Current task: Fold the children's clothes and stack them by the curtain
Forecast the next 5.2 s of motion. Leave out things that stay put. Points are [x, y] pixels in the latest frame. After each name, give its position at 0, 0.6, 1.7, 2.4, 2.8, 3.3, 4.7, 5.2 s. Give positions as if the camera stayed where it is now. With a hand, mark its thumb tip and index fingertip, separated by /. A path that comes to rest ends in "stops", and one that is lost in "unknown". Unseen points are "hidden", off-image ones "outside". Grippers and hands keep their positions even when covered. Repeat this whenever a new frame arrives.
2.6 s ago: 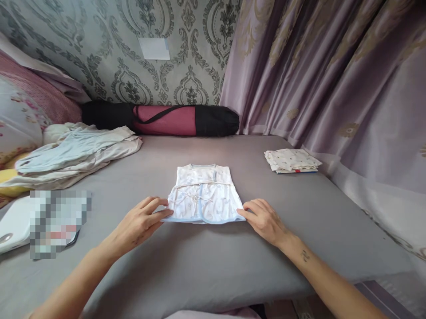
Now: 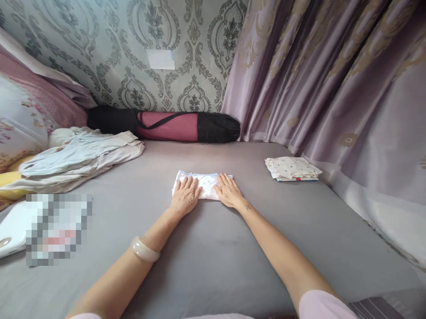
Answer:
left hand: [199, 188]/[197, 180] [187, 185]/[187, 177] [177, 178]/[180, 174] [168, 173]/[175, 174] [188, 182]/[190, 174] [198, 188]/[193, 179] [207, 182]/[209, 181] [206, 183]/[207, 177]
right hand: [216, 186]/[219, 176] [201, 187]/[203, 177] [191, 185]/[196, 174] [173, 187]/[178, 175] [192, 185]/[193, 175] [208, 187]/[209, 178] [229, 183]/[231, 189] [227, 180]/[232, 174]

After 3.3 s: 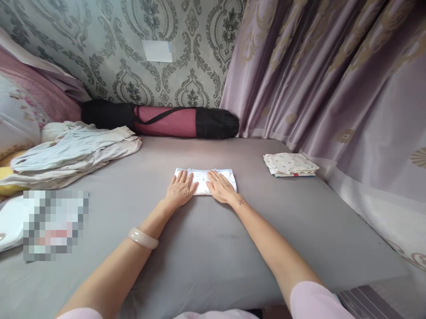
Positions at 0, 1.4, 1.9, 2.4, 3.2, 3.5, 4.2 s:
white baby top with blue trim: [205, 182] [205, 182] [206, 179] [202, 178] [186, 178] stops
left hand: [197, 184]/[192, 175] [206, 178]/[208, 177] [205, 179]/[206, 173] [205, 180]/[207, 173] [175, 172]/[176, 179] [179, 176]/[176, 172] [179, 177]/[176, 169]
right hand: [207, 182]/[208, 173] [228, 179]/[230, 184] [226, 175]/[231, 170] [214, 169]/[219, 160] [176, 179]/[181, 168] [180, 180]/[182, 168] [184, 191]/[179, 169]

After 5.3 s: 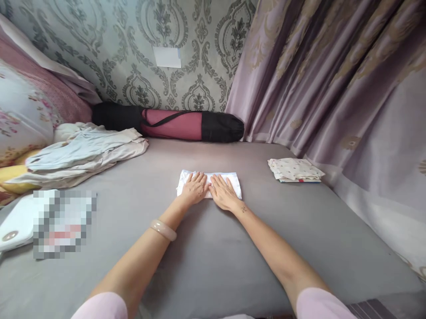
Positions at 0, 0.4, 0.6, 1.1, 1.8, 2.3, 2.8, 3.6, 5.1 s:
white baby top with blue trim: [210, 184] [210, 184] [210, 184] [209, 185] [212, 196] stops
left hand: [209, 184]/[208, 176] [202, 183]/[197, 173] [195, 178]/[196, 173] [194, 175]/[194, 173] [182, 205]/[194, 205] [203, 192]/[208, 188] [208, 195]/[206, 183] [180, 186]/[179, 179] [191, 201]/[193, 190]
right hand: [210, 187]/[210, 176] [216, 184]/[220, 176] [222, 180]/[223, 173] [228, 180]/[226, 177] [249, 208]/[235, 209] [223, 193]/[216, 183] [212, 196]/[212, 184] [202, 195]/[199, 182] [225, 197]/[227, 185]

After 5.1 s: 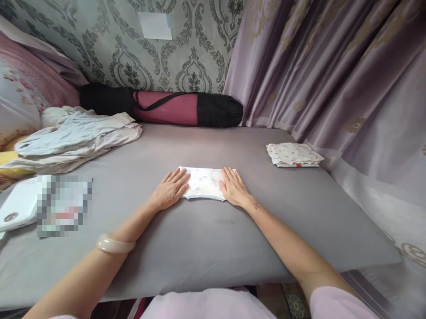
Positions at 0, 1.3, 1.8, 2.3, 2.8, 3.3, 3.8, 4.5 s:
white baby top with blue trim: [205, 183] [226, 173] [302, 157] [300, 149] [294, 152] stops
left hand: [186, 186]/[189, 175] [220, 159]/[207, 161] [288, 151]/[281, 149] [286, 150]/[280, 149] [283, 152]/[278, 148] [287, 156]/[283, 149] [284, 156]/[279, 150] unknown
right hand: [221, 182]/[223, 171] [252, 180]/[252, 183] [332, 163]/[330, 153] [327, 152]/[318, 147] [315, 157]/[312, 154] [296, 142]/[296, 143] [295, 142]/[297, 143] [277, 149]/[278, 146]

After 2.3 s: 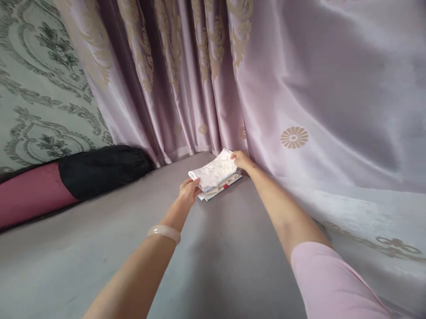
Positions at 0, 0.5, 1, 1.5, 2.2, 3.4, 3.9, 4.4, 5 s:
left hand: [202, 178]/[196, 180] [202, 181]/[197, 178] [208, 183]/[203, 176] [205, 185]/[201, 178] unknown
right hand: [237, 161]/[230, 159] [234, 168]/[231, 166] [211, 163]/[215, 162] [211, 164]/[215, 162] [195, 180]/[197, 174] [92, 280]/[102, 255] [90, 282]/[101, 257] stops

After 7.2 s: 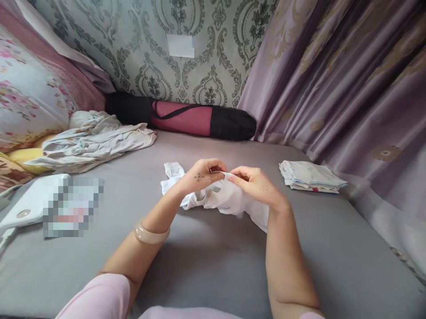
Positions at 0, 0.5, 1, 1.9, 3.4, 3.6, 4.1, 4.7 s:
white baby shirt with bear print: [223, 196] [236, 181] [242, 181] [229, 187] [223, 172] [229, 170] [211, 215] [208, 215]
left hand: [226, 176]/[226, 176] [219, 173]/[217, 169] [216, 200]/[216, 189] [210, 166]/[205, 168] [192, 102]/[192, 99] [186, 108]/[188, 104] [165, 107]/[168, 110] [200, 166]/[198, 169]
right hand: [228, 177]/[225, 178] [259, 159]/[258, 160] [273, 154]/[272, 155] [253, 160]/[252, 162] [291, 116]/[281, 118] [297, 123]/[285, 121] [304, 139]/[284, 148] [235, 174]/[235, 176]

